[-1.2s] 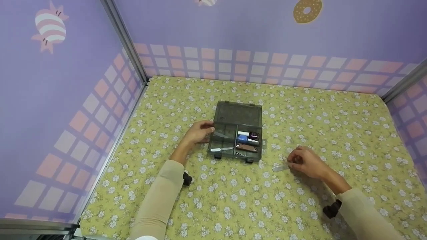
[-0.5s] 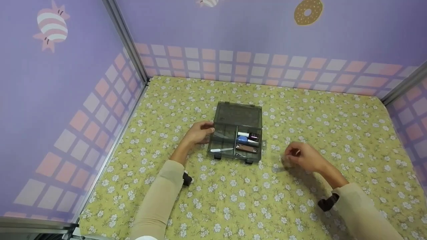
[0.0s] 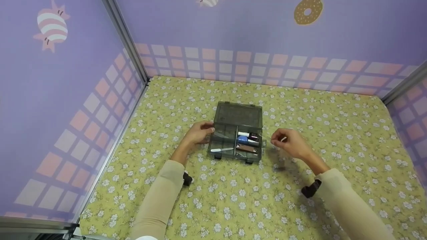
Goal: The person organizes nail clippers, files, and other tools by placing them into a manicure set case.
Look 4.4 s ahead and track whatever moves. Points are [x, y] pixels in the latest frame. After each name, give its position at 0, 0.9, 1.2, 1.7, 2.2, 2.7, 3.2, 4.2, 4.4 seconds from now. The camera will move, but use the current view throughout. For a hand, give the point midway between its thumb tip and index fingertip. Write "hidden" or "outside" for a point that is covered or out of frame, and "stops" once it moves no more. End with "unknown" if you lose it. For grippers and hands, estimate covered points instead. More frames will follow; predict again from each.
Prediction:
clear glass nail file: [265, 141] [232, 128] [226, 128] [222, 130] [221, 134] [223, 136] stops
right hand: [268, 138] [235, 128] [229, 127] [226, 129] [224, 129] [243, 132] [270, 146] [282, 166] [283, 166]

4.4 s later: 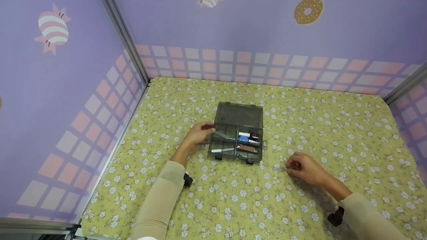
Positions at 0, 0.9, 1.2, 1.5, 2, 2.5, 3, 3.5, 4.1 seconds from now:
clear glass nail file: [281, 170] [280, 162] [277, 149] [269, 145] [253, 136] [237, 132] [225, 128] [221, 132] [223, 136]
right hand: [284, 166] [284, 160] [280, 150] [272, 144] [257, 134] [241, 131] [229, 128] [225, 131] [228, 129]

